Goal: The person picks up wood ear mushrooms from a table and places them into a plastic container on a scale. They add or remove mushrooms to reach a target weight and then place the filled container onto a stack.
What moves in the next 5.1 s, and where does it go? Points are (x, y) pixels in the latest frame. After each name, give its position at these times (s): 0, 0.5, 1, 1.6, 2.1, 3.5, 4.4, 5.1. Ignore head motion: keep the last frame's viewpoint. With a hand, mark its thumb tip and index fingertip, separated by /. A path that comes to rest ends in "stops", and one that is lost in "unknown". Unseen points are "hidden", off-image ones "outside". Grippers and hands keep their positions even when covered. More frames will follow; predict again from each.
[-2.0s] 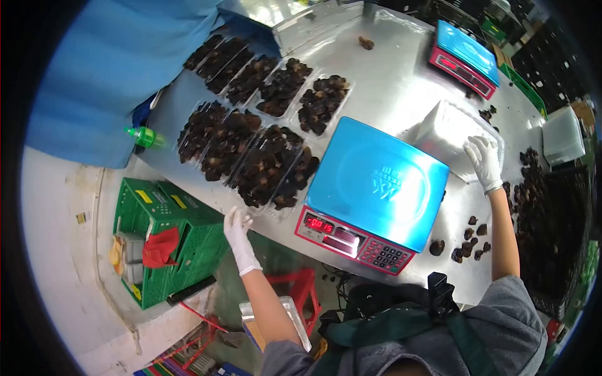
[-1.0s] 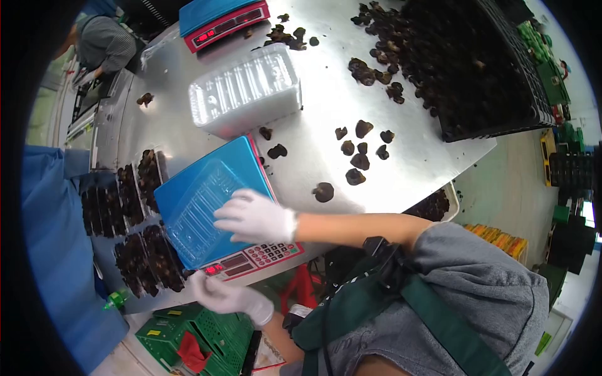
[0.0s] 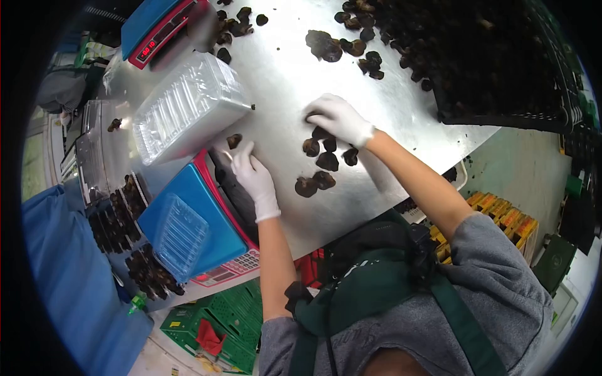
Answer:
handful of wood ear mushrooms: (323, 160) (322, 155) (309, 162) (309, 162) (306, 164) (168, 255) (179, 235) (179, 235)
left hand: (254, 157)/(252, 145) (278, 154)/(278, 137) (289, 166)/(271, 150) (292, 113)/(284, 87) (270, 163)/(254, 145) (182, 264)/(158, 244) (200, 283)/(185, 279) (280, 247)/(278, 235)
right hand: (314, 122)/(308, 115) (351, 152)/(353, 130) (307, 89)/(302, 66) (356, 108)/(357, 89) (270, 113)/(260, 99) (183, 261)/(160, 250) (268, 189)/(255, 186) (250, 175)/(245, 146)

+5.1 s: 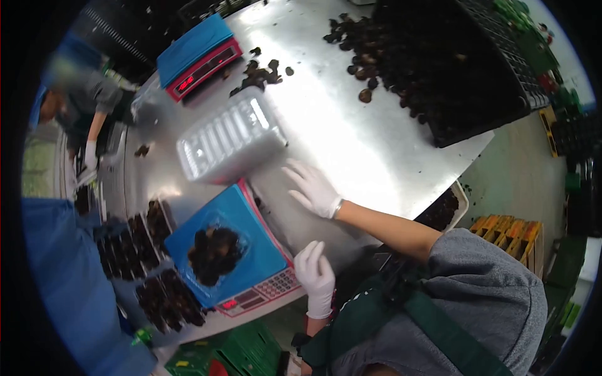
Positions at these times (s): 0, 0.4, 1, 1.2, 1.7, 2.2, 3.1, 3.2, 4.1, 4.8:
handful of wood ear mushrooms: hidden hidden (410, 93) (390, 105) (381, 123) (360, 149) (342, 157) (336, 164) (356, 179) (356, 179)
left hand: (320, 258)/(320, 243) (319, 172)/(302, 156) (315, 168)/(302, 154) (314, 168)/(303, 156) (310, 170)/(302, 157) (310, 166)/(301, 158) (304, 191)/(291, 180) (321, 192)/(310, 175) (326, 201)/(312, 185) (309, 188)/(299, 172)
right hand: (292, 195)/(288, 170) (406, 145)/(413, 124) (416, 76)/(428, 65) (381, 121)/(383, 104) (383, 95)/(383, 78) (363, 129)/(359, 123) (351, 161)/(343, 146) (333, 166)/(324, 151) (381, 198)/(381, 180) (435, 191)/(439, 176)

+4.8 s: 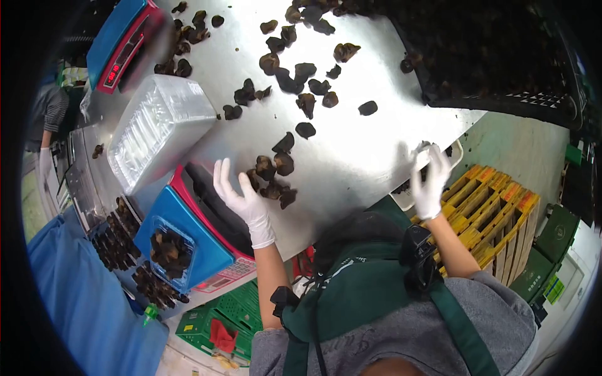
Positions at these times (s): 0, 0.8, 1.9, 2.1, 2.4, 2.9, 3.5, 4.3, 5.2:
handful of wood ear mushrooms: (276, 169) (281, 145) (294, 149) (278, 155) (278, 155) (278, 155) (284, 153) (277, 155) (267, 158)
left hand: (245, 174)/(228, 158) (300, 180)/(286, 157) (278, 123)/(275, 95) (246, 164)/(229, 135) (255, 181)/(239, 155) (259, 195)/(250, 174) (295, 148)/(292, 133) (321, 186)/(319, 166) (338, 211)/(333, 191)
right hand: (416, 167)/(423, 148) (296, 113)/(286, 87) (281, 23)/(277, 4) (300, 2)/outside (391, 99)/(392, 93) (305, 97)/(303, 80) (381, 151)/(377, 134) (404, 176)/(400, 159) (350, 205)/(344, 183)

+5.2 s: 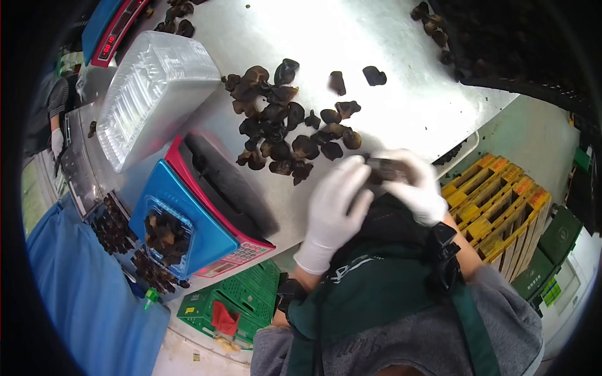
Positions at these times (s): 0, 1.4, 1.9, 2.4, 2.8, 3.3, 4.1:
handful of wood ear mushrooms: (282, 124) (289, 139) (286, 139) (283, 158) (292, 157) (292, 158) (284, 151)
left hand: (366, 192)/(364, 168) (270, 165)/(253, 144) (280, 170)/(248, 153) (249, 151)/(241, 129) (267, 154)/(262, 130) (248, 156)/(238, 143) (281, 177)/(253, 160)
right hand: (381, 185)/(375, 159) (357, 90)/(357, 64) (344, 156)/(360, 109) (284, 159)/(269, 134) (300, 105)/(287, 103) (238, 66)/(235, 48) (290, 166)/(275, 152)

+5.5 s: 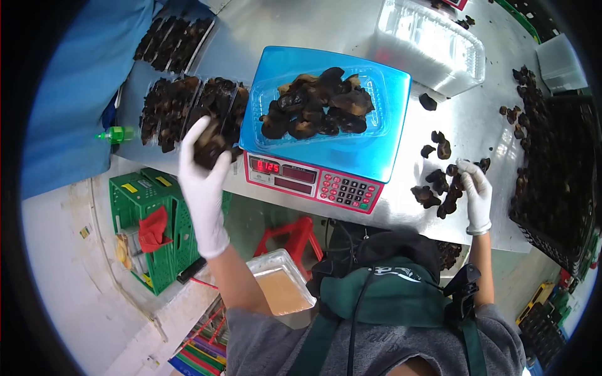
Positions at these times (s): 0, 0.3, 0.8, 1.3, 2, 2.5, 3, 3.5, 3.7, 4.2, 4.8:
single wood ear mushroom: (428, 102) (428, 102) (428, 102) (428, 102) (428, 102) (428, 102) (428, 103) (348, 81) (340, 79) hidden hidden
left hand: (227, 155)/(208, 119) (279, 116)/(273, 74) (267, 98)/(273, 73) (190, 137)/(190, 117) (250, 138)/(252, 148) (273, 97)/(263, 93) (232, 164)/(231, 156) (235, 173)/(232, 159) (226, 175)/(224, 162) (230, 137)/(230, 124) (279, 160)/(279, 146)
right hand: (463, 173)/(458, 164) (451, 191)/(446, 181) (432, 187)/(428, 176) (435, 174)/(427, 164) (419, 185)/(413, 174) (436, 149)/(439, 132) (431, 111)/(438, 96) (353, 94)/(349, 69) (403, 100)/(395, 89) (416, 116)/(411, 104) (436, 170)/(449, 152)

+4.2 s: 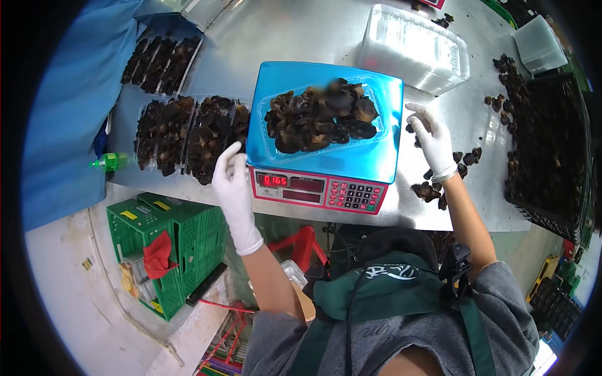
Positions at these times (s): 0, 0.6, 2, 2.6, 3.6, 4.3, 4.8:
clear plastic container: (323, 118) (323, 118) (323, 118) (323, 118) (291, 118) (183, 142) (182, 137)
handful of wood ear mushrooms: (320, 118) (320, 118) (320, 118) (320, 118) (289, 119) (182, 139) (182, 139)
left hand: (239, 155)/(237, 142) (290, 173)/(288, 160) (256, 200)/(256, 189) (236, 199)/(237, 188) (245, 162)/(239, 150) (182, 188)/(178, 187) (180, 183)/(178, 182)
right hand: (412, 119)/(406, 108) (434, 166)/(443, 147) (394, 90)/(388, 82) (415, 124)/(411, 115) (358, 95)/(351, 80) (194, 91)/(191, 86) (415, 62)/(415, 57)

